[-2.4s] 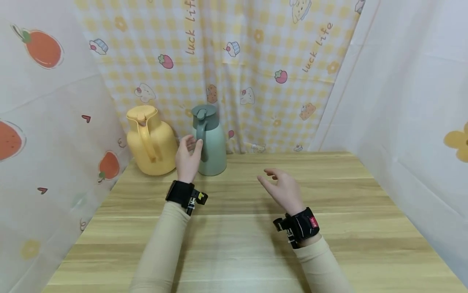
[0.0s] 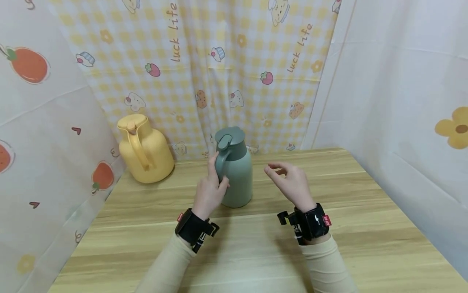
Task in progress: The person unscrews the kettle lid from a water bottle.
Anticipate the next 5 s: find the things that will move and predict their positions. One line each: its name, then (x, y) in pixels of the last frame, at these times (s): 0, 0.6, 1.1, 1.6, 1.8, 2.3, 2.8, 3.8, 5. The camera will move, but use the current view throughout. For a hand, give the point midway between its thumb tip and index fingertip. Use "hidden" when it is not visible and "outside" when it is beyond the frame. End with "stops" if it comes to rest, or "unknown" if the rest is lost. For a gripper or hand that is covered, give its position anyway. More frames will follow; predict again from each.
green thermos kettle: (235, 173) (239, 180) (238, 182) (237, 194) (238, 197) (239, 195) (238, 194) (236, 185) (235, 179)
left hand: (218, 165) (221, 170) (222, 171) (221, 172) (222, 174) (223, 172) (222, 172) (222, 172) (214, 167)
right hand: (263, 167) (259, 157) (223, 152) (205, 145) (209, 142) (214, 141) (217, 138) (218, 143) (215, 140)

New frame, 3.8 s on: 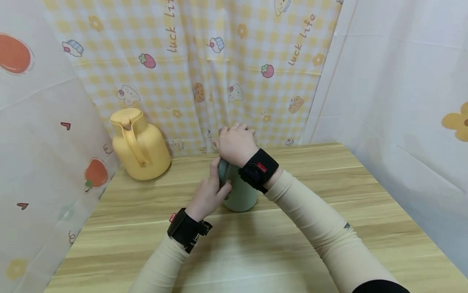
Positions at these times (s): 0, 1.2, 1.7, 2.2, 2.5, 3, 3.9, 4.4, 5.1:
green kettle lid with white stopper: hidden (227, 134) (228, 137) (229, 139) (229, 140) (230, 145) stops
left hand: (224, 169) (215, 164) (209, 157) (222, 167) (223, 170) (222, 176) stops

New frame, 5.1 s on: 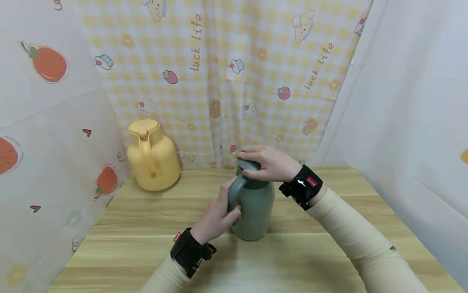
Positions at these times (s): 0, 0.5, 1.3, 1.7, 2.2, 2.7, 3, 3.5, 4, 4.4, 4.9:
left hand: (235, 194) (234, 193) (227, 180) (225, 173) (225, 179) stops
right hand: (236, 163) (236, 164) (254, 155) (236, 163) (236, 157) (234, 155) (231, 156) (232, 158) (233, 160) (232, 161) (270, 136)

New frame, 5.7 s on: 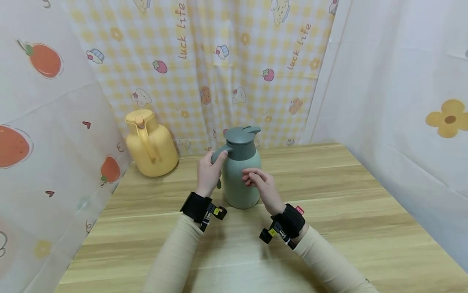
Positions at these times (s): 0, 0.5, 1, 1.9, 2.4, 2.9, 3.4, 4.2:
left hand: (218, 159) (239, 165) (259, 168) (241, 137) (242, 136) (245, 136) (247, 136) (243, 138)
right hand: (244, 173) (255, 162) (249, 163) (249, 170) stops

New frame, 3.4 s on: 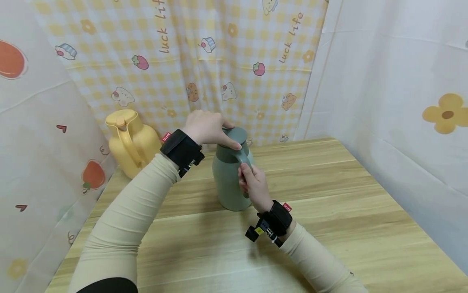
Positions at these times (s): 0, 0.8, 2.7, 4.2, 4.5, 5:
green kettle lid with white stopper: (233, 136) (237, 136) (235, 134) (225, 136) stops
left hand: (236, 137) (231, 140) (230, 137) (232, 168) (227, 169) (213, 167)
right hand: (238, 171) (239, 171) (244, 164) (224, 142) (225, 142) (215, 135)

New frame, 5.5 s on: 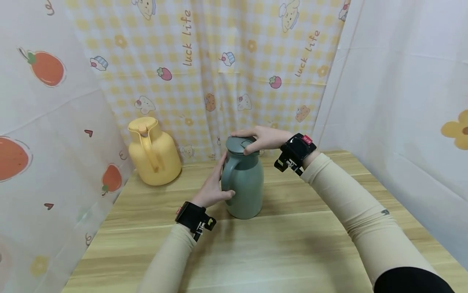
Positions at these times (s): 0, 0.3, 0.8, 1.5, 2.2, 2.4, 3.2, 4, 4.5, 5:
green kettle lid with white stopper: (240, 144) (238, 143) (238, 143) (242, 131) (290, 165) (291, 186) (283, 197) stops
left hand: (227, 171) (227, 171) (228, 170) (226, 171) (228, 169) (228, 168) (230, 175) (236, 187) (244, 190) (242, 214)
right hand: (234, 143) (233, 143) (226, 144) (230, 125) (290, 154) (293, 177) (290, 191) (283, 195) stops

